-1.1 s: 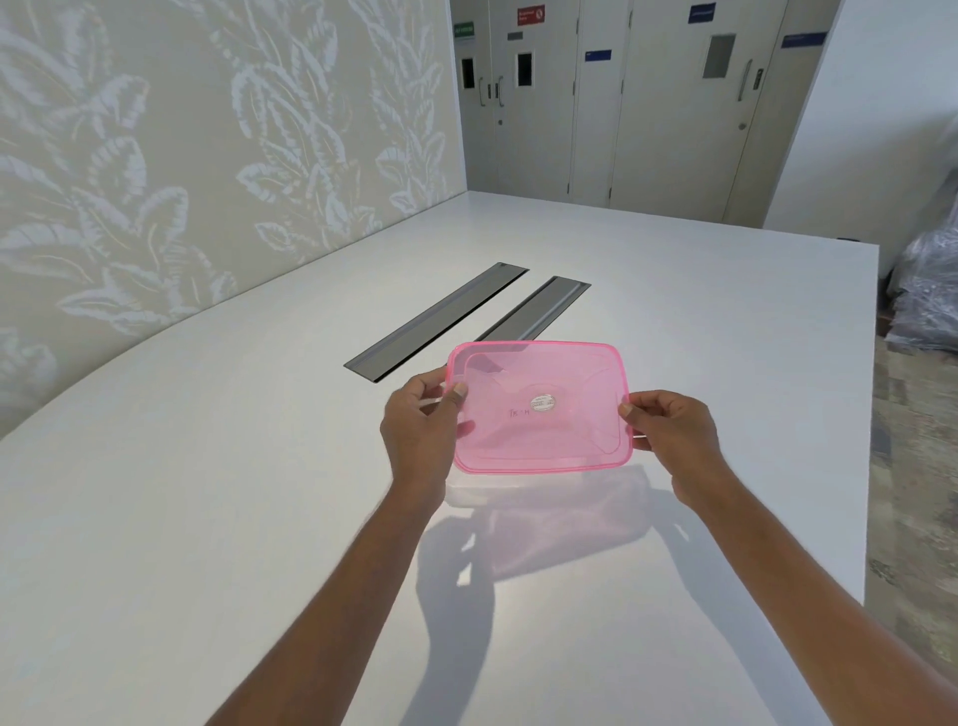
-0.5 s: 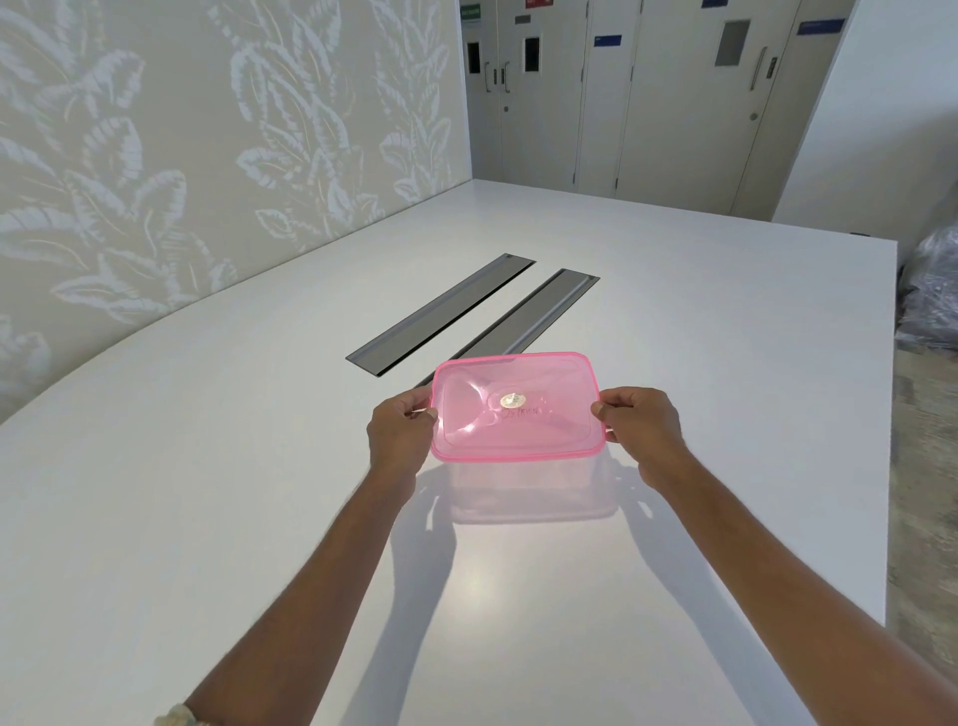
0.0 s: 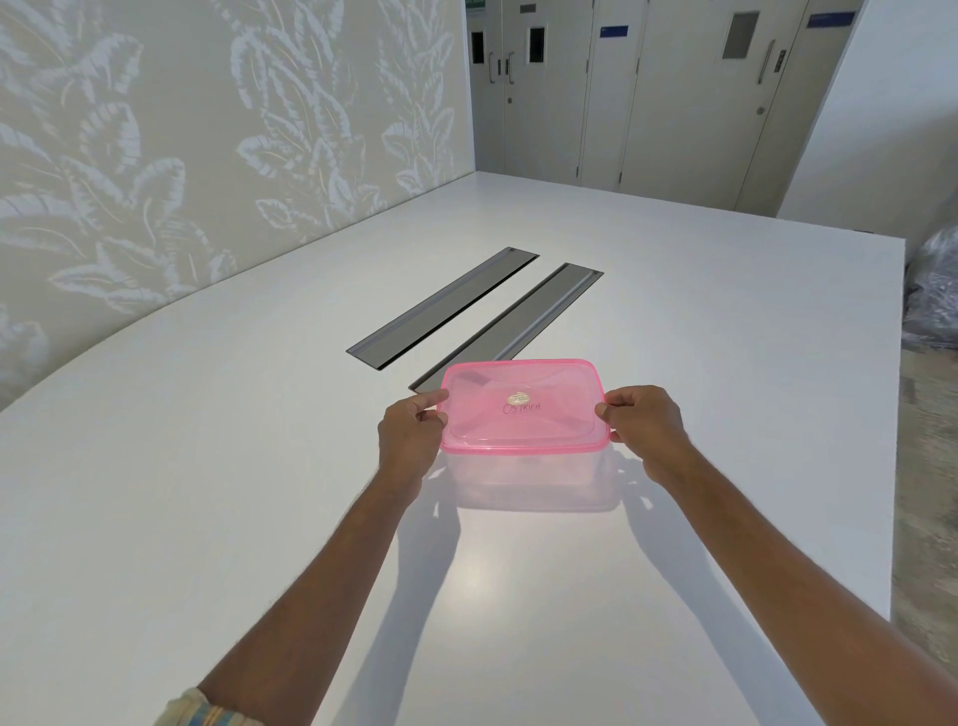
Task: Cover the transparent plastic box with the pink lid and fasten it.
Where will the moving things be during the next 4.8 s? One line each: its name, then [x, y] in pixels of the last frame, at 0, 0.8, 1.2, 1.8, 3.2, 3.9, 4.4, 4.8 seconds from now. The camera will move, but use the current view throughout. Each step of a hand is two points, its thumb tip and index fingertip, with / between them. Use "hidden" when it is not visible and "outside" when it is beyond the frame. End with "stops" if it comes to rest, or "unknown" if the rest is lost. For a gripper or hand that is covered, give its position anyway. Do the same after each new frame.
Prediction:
left hand: [436, 419]/[445, 393] [489, 398]/[461, 374] [489, 401]/[464, 373] [470, 366]/[454, 366] [454, 354]/[447, 377] [450, 340]/[440, 368] [443, 378]/[437, 437] [430, 391]/[424, 432]
right hand: [603, 409]/[602, 405] [548, 399]/[566, 365] [534, 378]/[568, 368] [546, 346]/[568, 370] [564, 358]/[573, 382] [560, 342]/[580, 367] [572, 373]/[609, 407] [576, 384]/[615, 415]

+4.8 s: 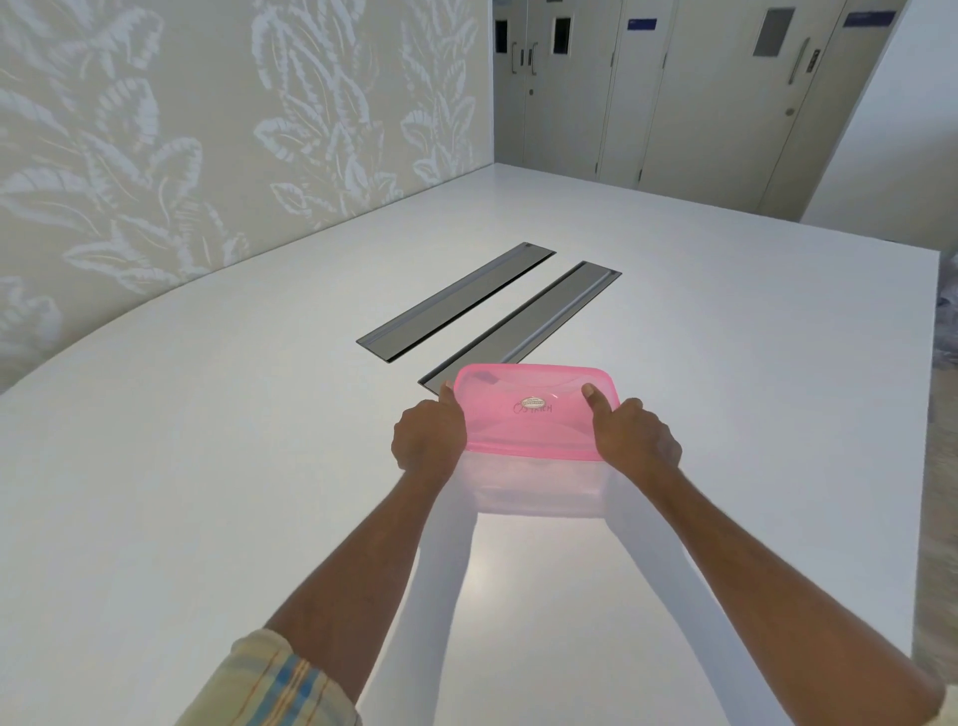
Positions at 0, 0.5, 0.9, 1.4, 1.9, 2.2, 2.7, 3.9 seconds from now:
left hand: [441, 388]/[432, 428] [438, 396]/[445, 438] [449, 373]/[455, 450] [432, 404]/[430, 404] [437, 379]/[448, 441] [455, 394]/[451, 451] [452, 407]/[453, 443] [490, 415]/[471, 382]
right hand: [592, 388]/[630, 422] [591, 389]/[627, 421] [591, 390]/[624, 424] [594, 389]/[625, 422] [512, 423]/[537, 385] [459, 462]/[471, 413] [463, 444]/[475, 414] [549, 428]/[592, 387]

